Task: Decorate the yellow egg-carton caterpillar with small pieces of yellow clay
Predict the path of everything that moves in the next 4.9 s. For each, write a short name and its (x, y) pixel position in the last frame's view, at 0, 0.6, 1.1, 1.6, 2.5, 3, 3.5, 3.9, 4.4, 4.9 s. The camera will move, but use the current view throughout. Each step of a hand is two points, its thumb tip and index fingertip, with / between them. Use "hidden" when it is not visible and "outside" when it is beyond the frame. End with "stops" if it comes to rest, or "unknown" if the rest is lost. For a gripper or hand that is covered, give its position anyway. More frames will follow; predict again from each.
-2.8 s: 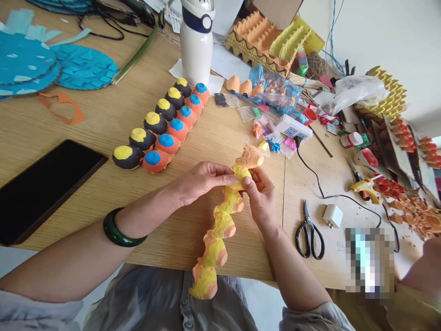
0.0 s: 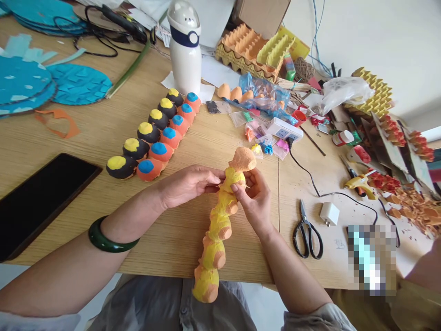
yellow egg-carton caterpillar: (220, 226) (223, 225) (220, 224) (220, 226) (214, 209) stops
left hand: (223, 181)/(237, 187) (228, 174)/(235, 184) (223, 170)/(230, 180) (229, 170)/(231, 182) (206, 148)/(212, 138) (221, 164)/(224, 145) (227, 170)/(227, 145) (225, 169)/(226, 146) (213, 154)/(215, 145) (215, 158)/(215, 144)
right hand: (229, 184)/(240, 166) (223, 188)/(240, 165) (238, 177)/(232, 185) (232, 178)/(230, 186) (267, 163)/(245, 165) (281, 162)/(251, 156) (252, 171)/(241, 165) (225, 190)/(220, 171) (264, 166)/(244, 161) (261, 163)/(257, 162)

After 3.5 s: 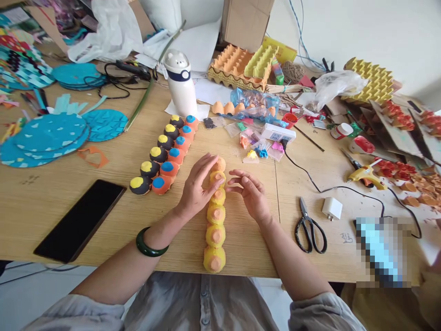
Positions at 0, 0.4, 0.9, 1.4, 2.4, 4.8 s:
yellow egg-carton caterpillar: (216, 213) (216, 213) (216, 213) (216, 213) (182, 227) (217, 219)
left hand: (222, 178)/(220, 157) (221, 177)/(219, 158) (210, 166)/(211, 158) (212, 169)/(211, 157) (198, 168)/(194, 152) outside
right hand: (243, 176)/(234, 172) (222, 195)/(216, 180) (253, 171)/(237, 168) (253, 168)/(251, 167) (215, 217)/(203, 199) unknown

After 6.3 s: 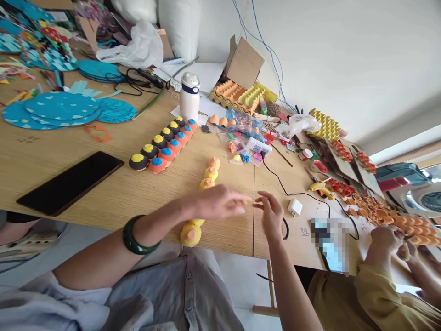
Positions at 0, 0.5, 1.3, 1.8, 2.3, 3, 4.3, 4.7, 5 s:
small clear plastic bag: (236, 161) (236, 160) (236, 160) (228, 170) (223, 169) stops
lump of yellow clay: (237, 158) (237, 158) (238, 161) (226, 174) (220, 174) (219, 176) (219, 177) (221, 167) (222, 168)
left hand: (243, 211)/(253, 204) (213, 157)/(216, 150) (211, 156)/(216, 155) (222, 166)/(223, 164) (220, 165)/(219, 166) (221, 166)/(221, 167) (219, 167)/(222, 168) (225, 170)/(217, 172) (221, 169)/(217, 176)
right hand: (263, 197)/(258, 195) (239, 166)/(237, 156) (237, 159)/(238, 161) (228, 168)/(225, 170) (226, 169)/(225, 173) (225, 172)/(224, 175) (222, 173)/(220, 177) (222, 171)/(223, 176) (226, 173)/(226, 176)

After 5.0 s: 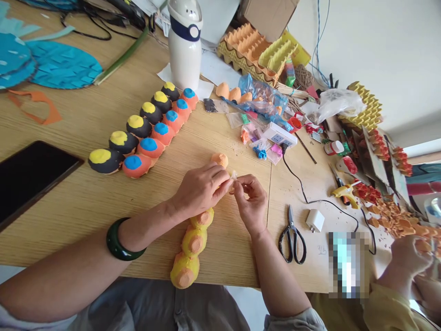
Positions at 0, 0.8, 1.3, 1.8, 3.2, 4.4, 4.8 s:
small clear plastic bag: (234, 179) (240, 179) (245, 182) (246, 180) (249, 181) (236, 186) (238, 198)
lump of yellow clay: (231, 173) (235, 174) (236, 179) (233, 173) (238, 173) (232, 188) (240, 204)
left hand: (230, 178)/(224, 187) (234, 181)/(227, 185) (233, 176)/(236, 175) (229, 174)/(225, 178) (232, 176)/(233, 172) (227, 180)/(233, 178) (234, 201)/(235, 203)
right hand: (236, 182)/(236, 187) (245, 178)/(240, 171) (244, 178)/(240, 173) (251, 177)/(248, 177) (246, 176)/(243, 178) (241, 180)/(238, 175) (236, 178)/(238, 179)

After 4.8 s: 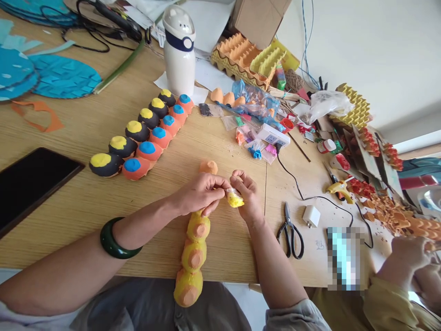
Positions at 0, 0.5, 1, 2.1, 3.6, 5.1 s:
small clear plastic bag: (234, 195) (233, 189) (230, 171) (231, 174) (231, 175) (220, 171)
lump of yellow clay: (236, 200) (243, 193) (240, 170) (240, 173) (239, 174) (235, 174)
left hand: (229, 198)/(231, 200) (229, 193)/(231, 192) (228, 179)/(236, 171) (231, 179)/(243, 174) (234, 178)/(238, 175) (225, 164)/(217, 170)
right hand: (231, 176)/(234, 177) (234, 174)/(229, 173) (256, 168)/(239, 168) (244, 173)/(238, 162) (246, 171)/(233, 168) (233, 179)/(233, 169)

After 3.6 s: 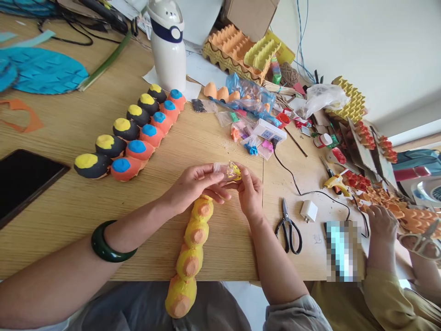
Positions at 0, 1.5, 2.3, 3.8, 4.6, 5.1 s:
small clear plastic bag: (227, 172) (215, 168) (208, 158) (215, 166) (225, 173) (226, 173)
lump of yellow clay: (235, 171) (231, 171) (217, 160) (222, 166) (232, 173) (243, 172)
left hand: (229, 175)/(234, 172) (220, 161)/(212, 167) (207, 155)/(207, 158) (210, 154)/(212, 162) (226, 167)/(231, 174) (230, 173)/(236, 178)
right hand: (242, 168)/(229, 165) (229, 176)/(229, 166) (250, 162)/(243, 173) (242, 167)/(236, 167) (231, 180)/(231, 171) (242, 176)/(239, 169)

